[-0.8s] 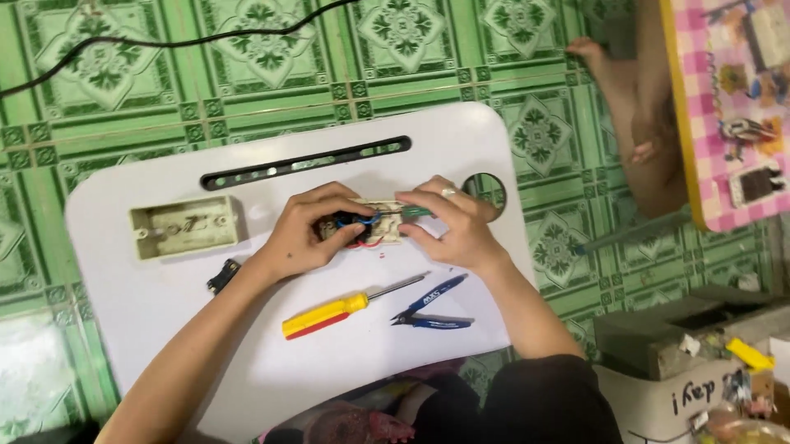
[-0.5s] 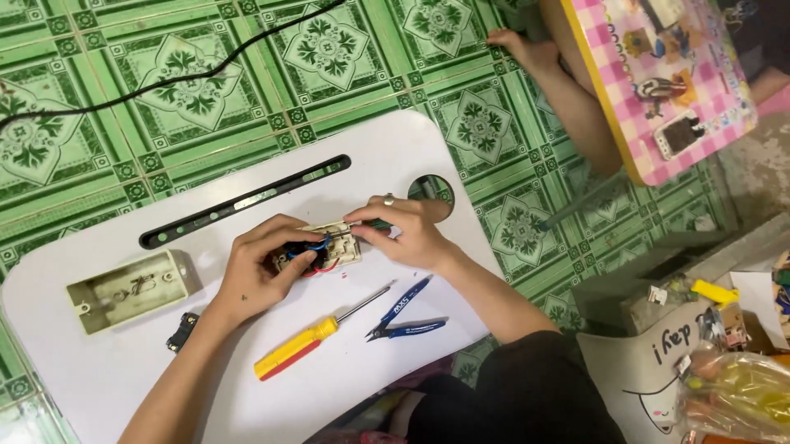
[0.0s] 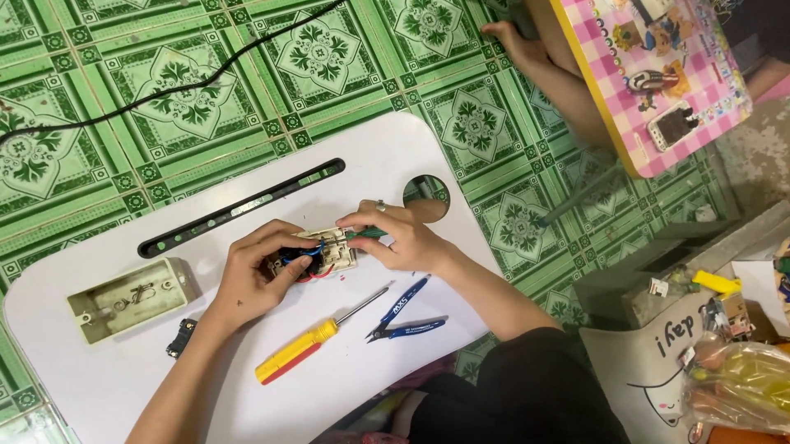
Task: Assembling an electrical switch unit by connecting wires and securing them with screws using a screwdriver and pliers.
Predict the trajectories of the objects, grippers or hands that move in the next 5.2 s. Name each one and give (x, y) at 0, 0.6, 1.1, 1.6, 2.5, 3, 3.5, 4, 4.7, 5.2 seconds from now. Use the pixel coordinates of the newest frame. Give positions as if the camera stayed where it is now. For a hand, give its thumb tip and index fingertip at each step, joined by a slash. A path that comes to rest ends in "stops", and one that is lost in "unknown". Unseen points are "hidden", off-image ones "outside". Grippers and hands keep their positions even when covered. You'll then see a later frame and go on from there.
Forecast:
right hand: (350, 240)/(342, 225) (353, 229)/(341, 196) (364, 214)/(348, 187) (360, 223)/(348, 193) (361, 231)/(355, 198) (364, 230)/(354, 205) (354, 237)/(346, 212) (359, 236)/(349, 214) (345, 240)/(347, 235) (345, 243)/(347, 235)

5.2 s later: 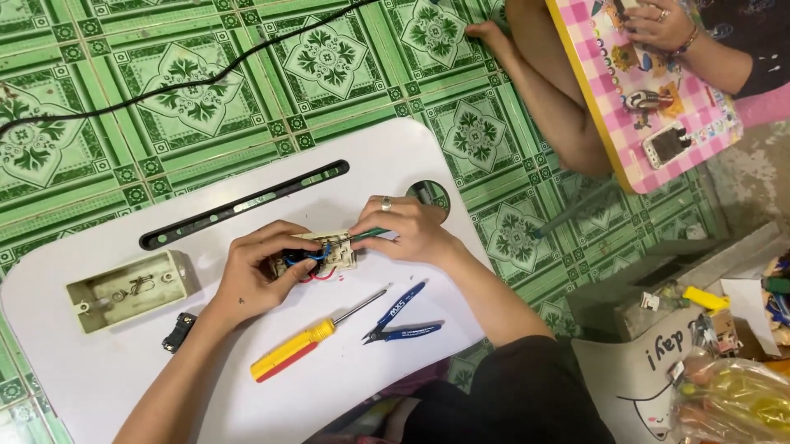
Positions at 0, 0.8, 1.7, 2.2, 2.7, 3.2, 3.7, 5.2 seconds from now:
right hand: (354, 243)/(357, 235) (344, 239)/(343, 222) (355, 236)/(361, 225) (354, 242)/(362, 229) (357, 243)/(364, 231) (359, 242)/(363, 231) (354, 238)/(355, 229) (352, 240)/(352, 232)

